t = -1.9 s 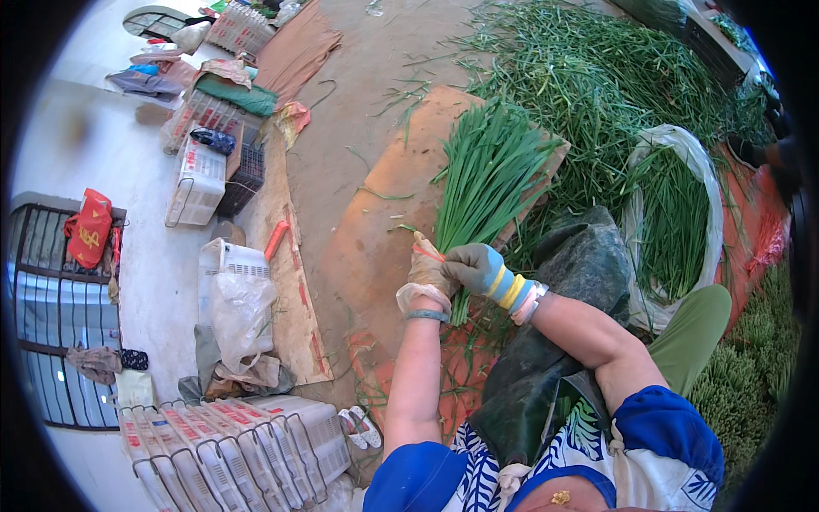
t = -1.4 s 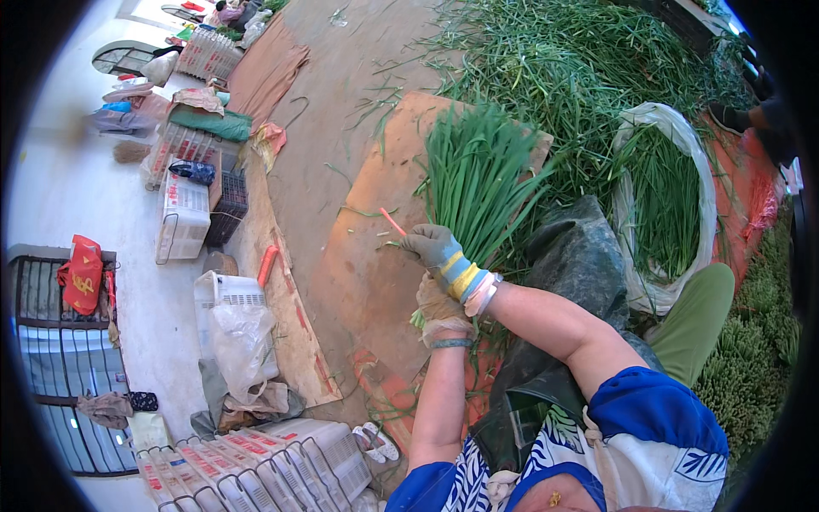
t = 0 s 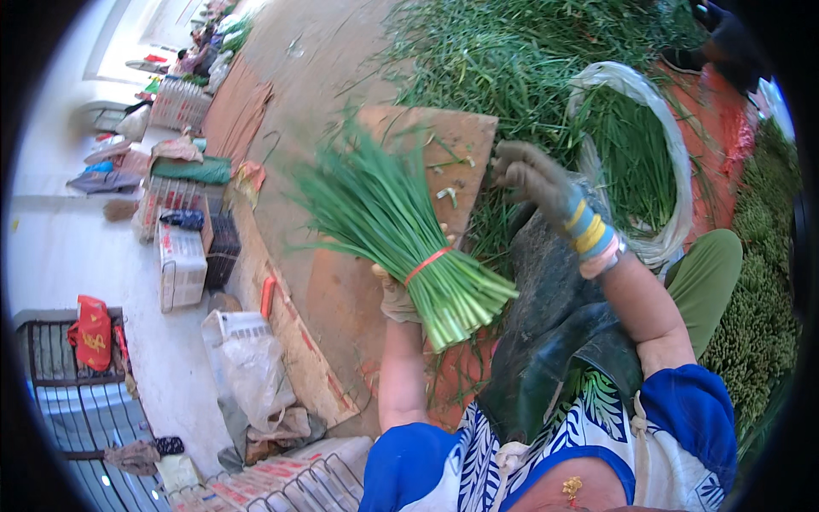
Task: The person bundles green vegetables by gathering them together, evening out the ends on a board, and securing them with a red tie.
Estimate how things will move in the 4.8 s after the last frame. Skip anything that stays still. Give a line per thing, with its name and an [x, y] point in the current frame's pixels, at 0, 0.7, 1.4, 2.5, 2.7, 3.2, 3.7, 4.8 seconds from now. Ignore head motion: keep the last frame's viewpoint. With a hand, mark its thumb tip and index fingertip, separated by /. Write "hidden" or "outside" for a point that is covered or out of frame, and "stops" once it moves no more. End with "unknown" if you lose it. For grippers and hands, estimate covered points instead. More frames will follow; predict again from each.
thick bundle of green chives: [397, 237] [652, 143] hidden hidden hidden hidden hidden hidden
red plastic tie: [426, 265] [565, 148] [733, 304] [772, 386] [772, 386] [772, 386] [772, 386] hidden
left hand: [374, 269]/[423, 219] [572, 132]/[630, 141] unknown
right hand: [510, 170]/[498, 149] [704, 260]/[713, 232] unknown

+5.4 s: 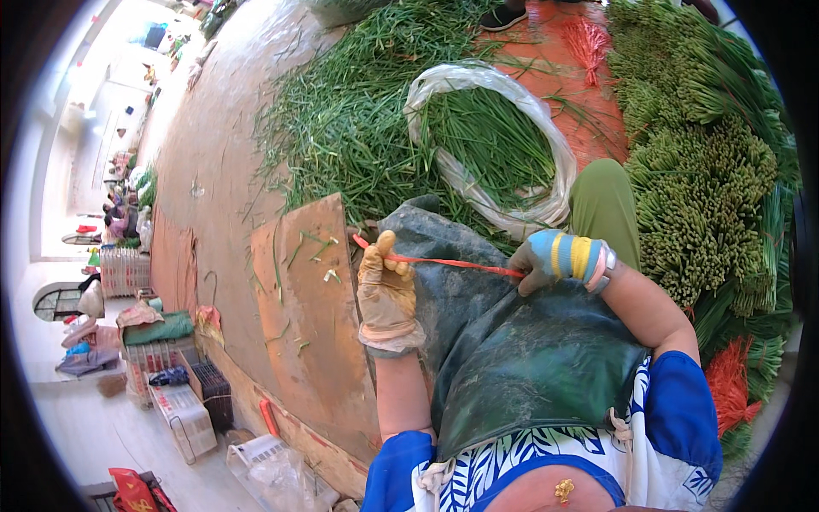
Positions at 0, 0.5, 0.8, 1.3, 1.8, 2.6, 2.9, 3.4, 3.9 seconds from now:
red plastic tie: [445, 262] [421, 286] [425, 305] [334, 349] [320, 343] [317, 226] [317, 226] [317, 226] [302, 255]
left hand: [366, 252]/[382, 236] [303, 289]/[311, 276] [279, 327]/[281, 313] [268, 340]/[274, 334] [284, 354]/[258, 361] [258, 307]/[228, 297] [298, 237]/[272, 220] [295, 300]/[286, 299] [308, 280]/[305, 275]
right hand: [525, 294]/[519, 282] [545, 304]/[546, 299] [587, 289]/[593, 288] [717, 355]/[719, 351] [688, 185]/[683, 169] [541, 175]/[544, 169] [574, 167]/[588, 156] [554, 183]/[562, 166] [532, 169]/[535, 167]

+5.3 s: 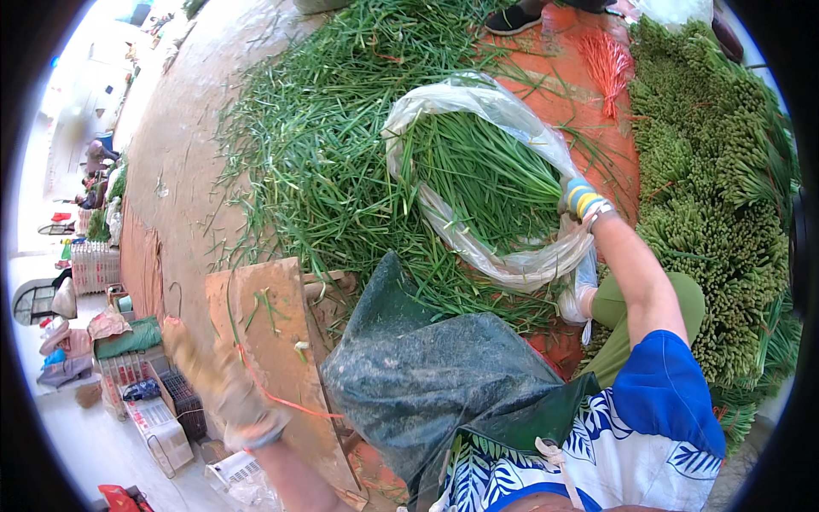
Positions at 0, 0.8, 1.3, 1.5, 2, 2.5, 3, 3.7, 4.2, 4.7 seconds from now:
clear plastic bag of chives: [486, 179] [492, 177] [498, 173] [501, 169] [512, 142] [481, 136] [482, 143] [516, 167] [520, 159] [502, 175]
loose bunch of green chives: [522, 170] [399, 197] [418, 124] [418, 136] [403, 233] [329, 272] [405, 153] [447, 248] [460, 213] [419, 242]
left hand: [223, 347]/[179, 330] [410, 207]/[407, 197] [456, 116]/[455, 72] [451, 121]/[445, 105] [413, 255]/[412, 255] [355, 227]/[348, 214] [440, 165]/[468, 152] [484, 255]/[500, 245] [497, 236]/[515, 195] [457, 250]/[460, 220]
right hand: [563, 206]/[564, 198] [510, 288]/[512, 247] [521, 272]/[515, 270] [548, 246]/[535, 242] [601, 87]/[596, 76] [564, 88]/[557, 66] [496, 217]/[484, 187] [596, 201]/[594, 193] [546, 235]/[540, 214] [513, 275]/[499, 256]

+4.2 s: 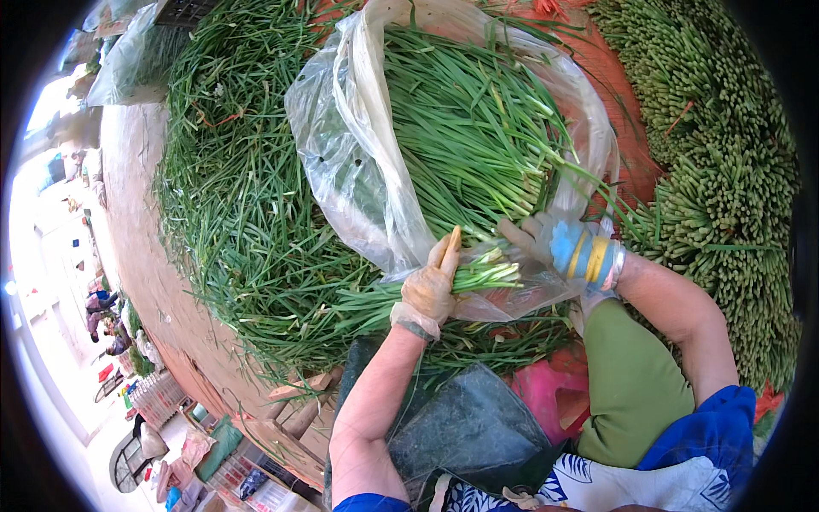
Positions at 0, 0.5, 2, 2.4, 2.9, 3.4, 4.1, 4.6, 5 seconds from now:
clear plastic bag of chives: [450, 156] [444, 171] [451, 177] stops
loose bunch of green chives: [399, 294] [382, 313] [407, 215] [378, 237] [392, 232] [403, 226] [408, 222] [343, 374] [200, 441]
left hand: [462, 288]/[462, 229] [430, 297]/[419, 258] [442, 256]/[443, 248] [382, 292]/[395, 272] [406, 288]/[417, 277] [430, 292]/[439, 284] [446, 283]/[452, 279] outside/[420, 459] outside/[289, 449]
right hand: [528, 261]/[509, 233] [508, 298]/[483, 281] [449, 309]/[449, 269] [455, 227]/[454, 233] [443, 318]/[458, 306] [486, 290]/[490, 279] [473, 301]/[476, 297] [479, 248]/[459, 222] [480, 337]/[444, 282]

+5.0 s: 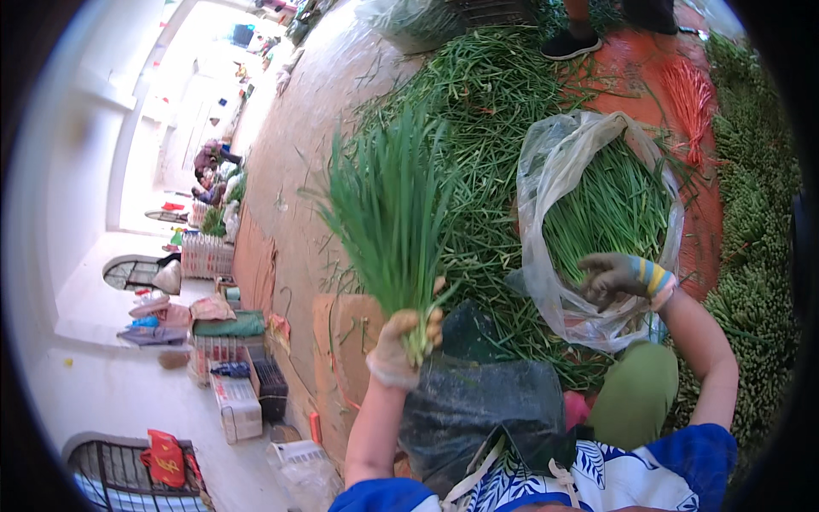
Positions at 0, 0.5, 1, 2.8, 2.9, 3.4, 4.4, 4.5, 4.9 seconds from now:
loose bunch of green chives: [394, 237] [456, 223] [290, 277] [277, 328] [267, 335] [272, 352] [270, 430] [263, 434] [267, 439]
left hand: [410, 323]/[436, 292] [480, 346]/[445, 304] [389, 372]/[342, 321] [267, 310]/[263, 304] [256, 313]/[254, 306] [202, 333]/[209, 317] [178, 421]/[168, 412] [172, 422]/[162, 415] [165, 428]/[163, 429]
right hand: [588, 292]/[576, 267] [464, 298]/[449, 264] [330, 359]/[312, 310] [476, 335]/[487, 298] [469, 338]/[480, 298] [460, 355]/[451, 348] [392, 421]/[395, 304] [390, 449]/[361, 348] [484, 393]/[487, 379]

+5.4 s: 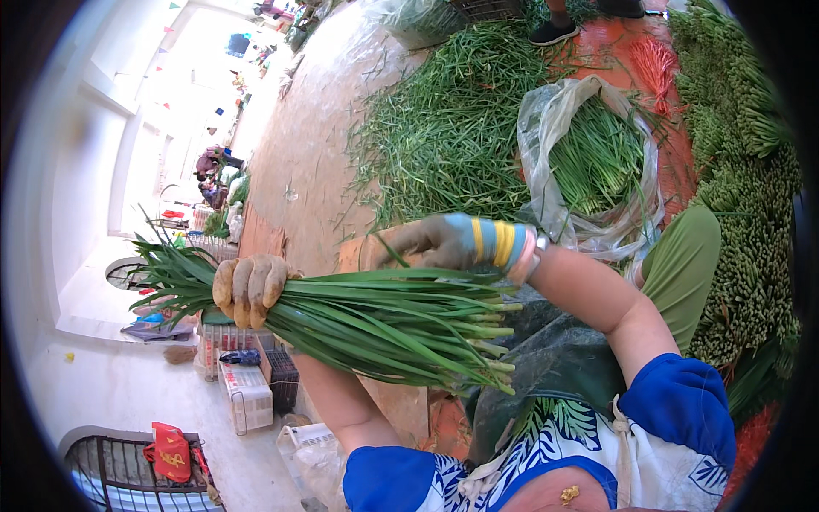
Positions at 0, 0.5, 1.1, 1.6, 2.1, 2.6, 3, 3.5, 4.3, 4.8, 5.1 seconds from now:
loose bunch of green chives: [346, 314] [331, 305] [351, 311] [385, 309] [385, 320] [410, 323] [381, 330] [400, 306] [362, 293] [353, 297] [345, 302]
left hand: [218, 288]/[225, 300] [207, 307]/[207, 315] [228, 296]/[228, 303] [267, 282]/[264, 289] [276, 305]/[274, 310] [304, 296]/[310, 315] [291, 317]/[295, 330] [291, 304]/[298, 316] [276, 282]/[278, 269] [266, 294]/[266, 281] [254, 325]/[253, 310]
right hand: [406, 267]/[386, 256] [501, 255]/[494, 246] [500, 258]/[476, 245] [478, 276]/[460, 268] [496, 287]/[473, 276] [495, 307]/[495, 305] [516, 278]/[504, 222] [521, 255]/[515, 261] [524, 266]/[526, 256] [548, 258]/[553, 258] [544, 256]/[541, 242]

